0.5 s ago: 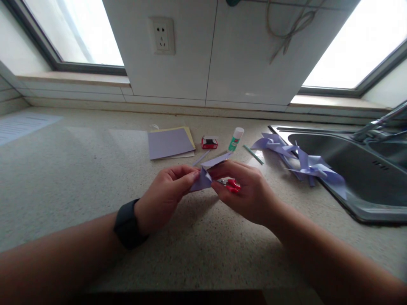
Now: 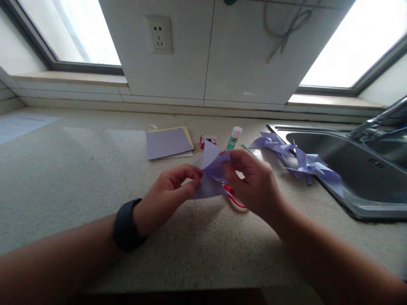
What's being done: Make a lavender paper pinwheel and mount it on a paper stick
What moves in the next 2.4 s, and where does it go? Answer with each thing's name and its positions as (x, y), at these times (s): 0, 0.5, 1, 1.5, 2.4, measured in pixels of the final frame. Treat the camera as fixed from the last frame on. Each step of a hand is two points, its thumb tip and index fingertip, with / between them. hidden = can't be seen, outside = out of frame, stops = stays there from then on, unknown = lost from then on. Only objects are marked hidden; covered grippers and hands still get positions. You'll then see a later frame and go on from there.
lavender paper square with diagonal cuts (pinwheel): (211, 173) (215, 166) (219, 161) (211, 171) (207, 174)
left hand: (201, 182)/(199, 187) (201, 178)/(201, 181) (200, 176)/(205, 173) (199, 176)/(203, 169) (194, 175)/(198, 169)
right hand: (223, 168)/(218, 161) (231, 158)/(231, 163) (240, 146)/(241, 152) (231, 153)/(226, 151) (221, 161)/(223, 154)

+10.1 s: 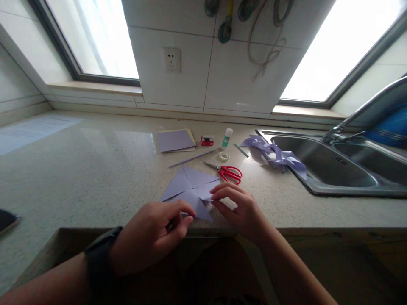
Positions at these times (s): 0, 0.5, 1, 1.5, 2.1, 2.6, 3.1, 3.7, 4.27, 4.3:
left hand: (189, 219)/(193, 219) (185, 224)/(188, 212) (189, 234)/(192, 210) (193, 226)/(193, 200) (191, 224)/(193, 201) (191, 222)/(193, 202) (192, 221)/(192, 201) (192, 221)/(194, 198) stops
right hand: (214, 202)/(212, 203) (208, 210)/(206, 209) (201, 199)/(200, 197) (198, 202)/(197, 203) (202, 211)/(196, 198) (202, 209)/(197, 198) (203, 208)/(196, 202) (202, 209)/(194, 200) (216, 195)/(211, 185) (219, 192)/(215, 183)

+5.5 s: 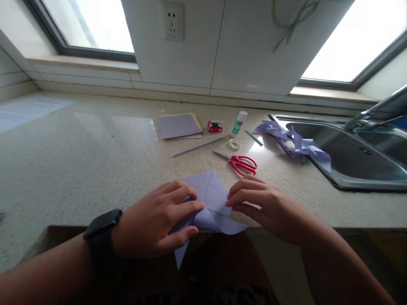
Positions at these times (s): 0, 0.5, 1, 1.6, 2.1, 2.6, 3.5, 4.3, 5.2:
left hand: (195, 232)/(207, 210) (195, 229)/(205, 207) (195, 231)/(203, 208) (196, 229)/(203, 207) (196, 227)/(204, 207) (197, 227)/(203, 207) (184, 188)/(187, 181) (197, 178)/(201, 177) (193, 199)/(202, 196)
right hand: (232, 206)/(226, 210) (211, 200)/(210, 202) (209, 199)/(206, 200) (209, 200)/(208, 202) (209, 199)/(208, 203) (217, 212)/(202, 206) (226, 213)/(204, 206) stops

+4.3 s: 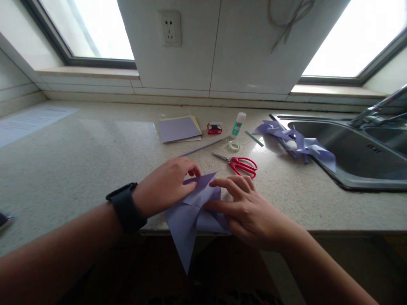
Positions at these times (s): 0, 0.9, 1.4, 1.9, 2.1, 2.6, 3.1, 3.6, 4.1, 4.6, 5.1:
left hand: (196, 181)/(200, 180) (191, 202)/(201, 199) (191, 201)/(205, 195) (193, 208)/(203, 202) (192, 208)/(203, 204) (192, 210)/(202, 204) (191, 210)/(202, 203) (191, 212)/(203, 203) (171, 195)/(164, 196) (166, 202)/(152, 207) (163, 211)/(143, 226)

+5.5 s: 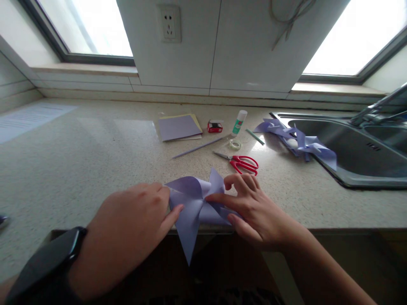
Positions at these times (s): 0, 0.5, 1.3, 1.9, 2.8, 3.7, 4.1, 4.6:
left hand: (177, 208)/(162, 210) (174, 209)/(168, 212) (188, 212)/(200, 203) (192, 213)/(202, 203) (198, 213)/(205, 204) (199, 211)/(207, 204) (197, 216)/(206, 205) (186, 214)/(208, 202)
right hand: (227, 218)/(208, 200) (228, 217)/(207, 200) (228, 218)/(207, 201) (228, 216)/(207, 201) (225, 208)/(206, 199) (222, 208)/(205, 196) (224, 211)/(207, 199) (257, 180)/(241, 170)

